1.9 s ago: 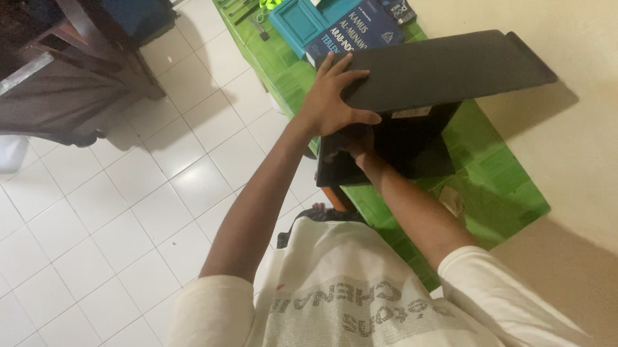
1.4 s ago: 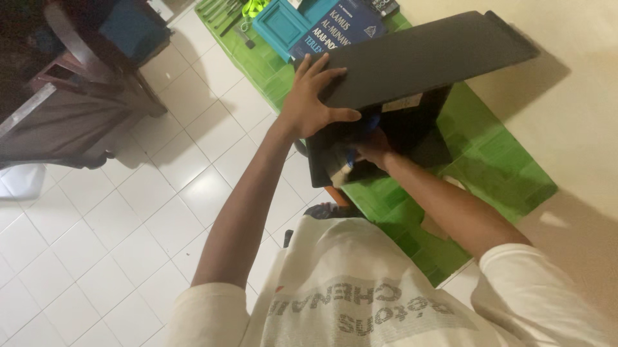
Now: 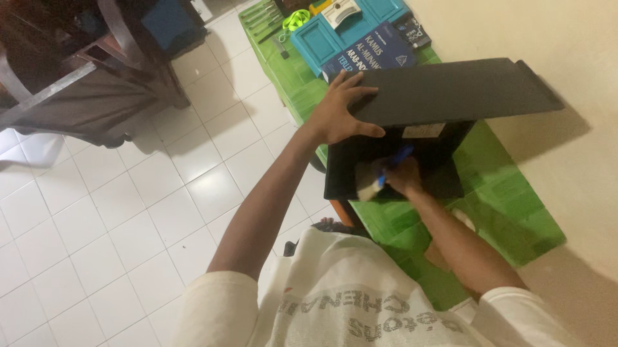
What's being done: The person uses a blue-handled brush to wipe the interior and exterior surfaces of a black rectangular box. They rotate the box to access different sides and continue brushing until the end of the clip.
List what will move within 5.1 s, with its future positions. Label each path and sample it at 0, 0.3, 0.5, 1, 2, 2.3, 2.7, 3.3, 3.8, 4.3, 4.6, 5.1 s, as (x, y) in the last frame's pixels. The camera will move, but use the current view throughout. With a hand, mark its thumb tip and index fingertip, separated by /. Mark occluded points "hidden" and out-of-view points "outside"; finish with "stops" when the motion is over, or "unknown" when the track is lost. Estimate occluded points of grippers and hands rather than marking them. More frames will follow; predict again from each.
black rectangular box: (420, 120) (412, 125) (418, 126) (398, 128) (420, 121) (416, 117) (421, 119) (428, 116) (433, 111) (439, 108) (437, 110) (433, 108)
blue-handled brush: (383, 175) (451, 159) (362, 175) (470, 159) (413, 151) (423, 165) (403, 165) (493, 156) (406, 158) (415, 153) (369, 155) (448, 150)
left hand: (379, 139)/(375, 93) (375, 140)/(368, 94) (385, 136)/(377, 89) (387, 136)/(378, 88) (389, 132)/(382, 86) (388, 133)/(379, 86) (392, 134)/(381, 87) (388, 138)/(379, 90) (388, 135)/(381, 86) (390, 137)/(384, 88) (389, 139)/(384, 89) (383, 139)/(377, 90)
right hand: (384, 169)/(390, 170) (437, 152)/(446, 156) (367, 163)/(368, 155) (449, 136)/(461, 136) (416, 149)/(423, 141) (421, 158)/(425, 157) (410, 154)/(413, 163) (483, 155)/(489, 166) (413, 147)/(411, 154) (417, 156)/(422, 159) (355, 157)/(357, 149) (428, 128)/(435, 124)

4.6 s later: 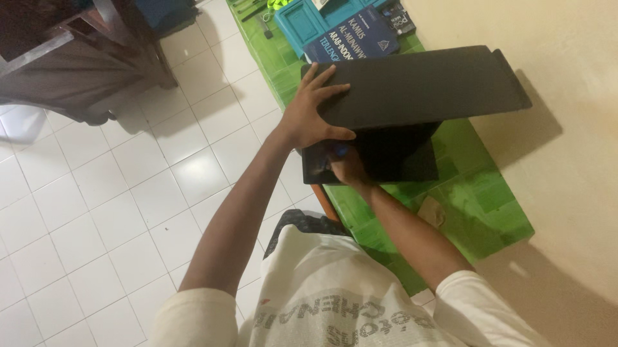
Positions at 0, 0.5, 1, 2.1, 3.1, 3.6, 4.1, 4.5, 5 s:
black rectangular box: (398, 112) (395, 110) (396, 112) (396, 109) (394, 111) (391, 112) (391, 112) (394, 116) (370, 101)
blue-handled brush: (340, 152) (418, 150) (344, 155) (378, 159) (327, 157) (320, 151) (330, 157) (359, 199) (388, 202)
left hand: (349, 139)/(347, 87) (344, 139)/(341, 88) (345, 138)/(343, 86) (346, 135)/(342, 84) (343, 141)/(340, 90) (342, 142)/(338, 91) (343, 140)/(339, 89) (338, 146)/(343, 92) (285, 115)/(286, 97)
right hand: (325, 153)/(328, 146) (400, 127)/(407, 123) (341, 146)/(340, 136) (378, 155)/(380, 144) (329, 148)/(328, 139) (324, 137)/(322, 119) (328, 142)/(325, 147) (364, 192)/(358, 192) (395, 198)/(389, 194)

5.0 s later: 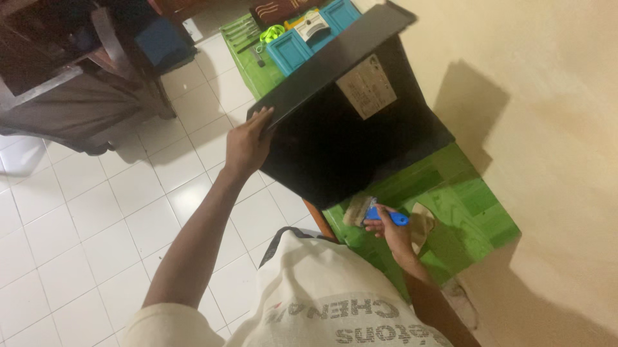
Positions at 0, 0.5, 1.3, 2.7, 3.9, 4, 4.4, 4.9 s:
black rectangular box: (350, 114) (338, 151) (370, 128) (365, 125) (366, 126) (368, 125) (375, 125) (375, 124)
blue-handled brush: (374, 213) (422, 192) (398, 86) (354, 149) (388, 146) (394, 127) (310, 171) (378, 131)
left hand: (272, 126)/(273, 111) (269, 200)/(269, 197) (289, 174)/(256, 146) (327, 143)/(332, 101) (330, 144)/(333, 102) (332, 144)/(336, 102) (336, 147)/(341, 104) (337, 146)/(340, 103)
right hand: (380, 208)/(375, 205) (403, 179)/(411, 176) (402, 111)/(394, 104) (354, 152)/(358, 157) (387, 131)/(393, 140) (387, 133)/(396, 145) (312, 173)/(313, 166) (373, 140)/(381, 143)

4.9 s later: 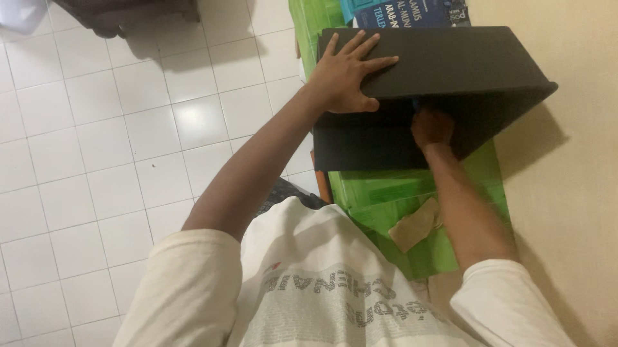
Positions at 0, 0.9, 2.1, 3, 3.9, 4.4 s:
blue-handled brush: (416, 108) (353, 126) (338, 131) (403, 110) (399, 126) (346, 148)
right hand: (408, 116)/(414, 122) (351, 117)/(356, 131) (337, 117)/(346, 124) (404, 117)/(407, 118) (392, 133)/(401, 133) (353, 136)/(354, 142)

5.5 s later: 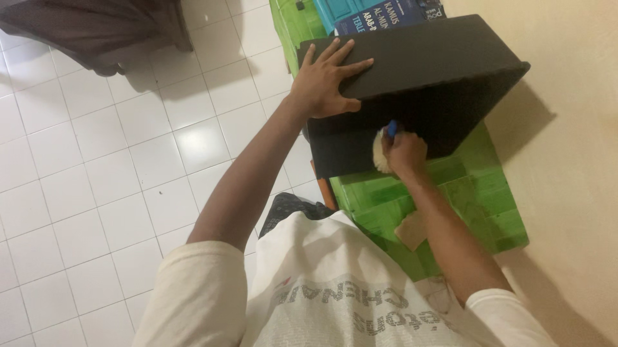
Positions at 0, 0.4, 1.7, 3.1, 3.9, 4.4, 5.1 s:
black rectangular box: (406, 94) (407, 94) (404, 97) (406, 95) (399, 95) (397, 92) (393, 91)
blue-handled brush: (387, 142) (323, 170) (390, 145) (331, 150) (322, 149) (331, 154) (340, 138)
right hand: (377, 137)/(386, 145) (328, 171)/(328, 165) (393, 145)/(398, 149) (331, 162)/(327, 156) (327, 158)/(321, 152) (331, 162)/(327, 154) (347, 141)/(343, 137)

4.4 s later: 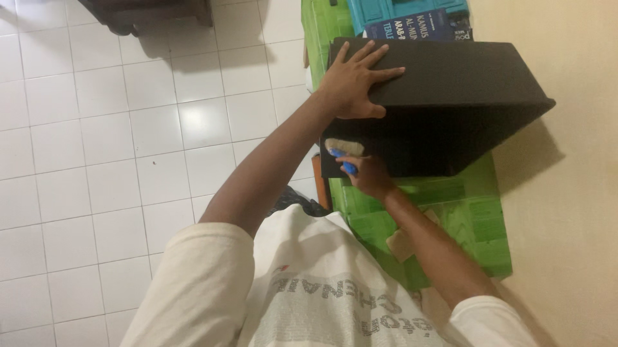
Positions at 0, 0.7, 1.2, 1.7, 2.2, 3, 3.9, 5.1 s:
blue-handled brush: (345, 157) (357, 142) (346, 161) (333, 171) (387, 154) (364, 148) (359, 140) (342, 163)
right hand: (344, 165)/(341, 156) (364, 147)/(360, 142) (354, 166)/(352, 160) (339, 177)/(338, 171) (383, 165)/(382, 160) (371, 161)/(362, 151) (359, 150)/(356, 144) (341, 181)/(341, 163)

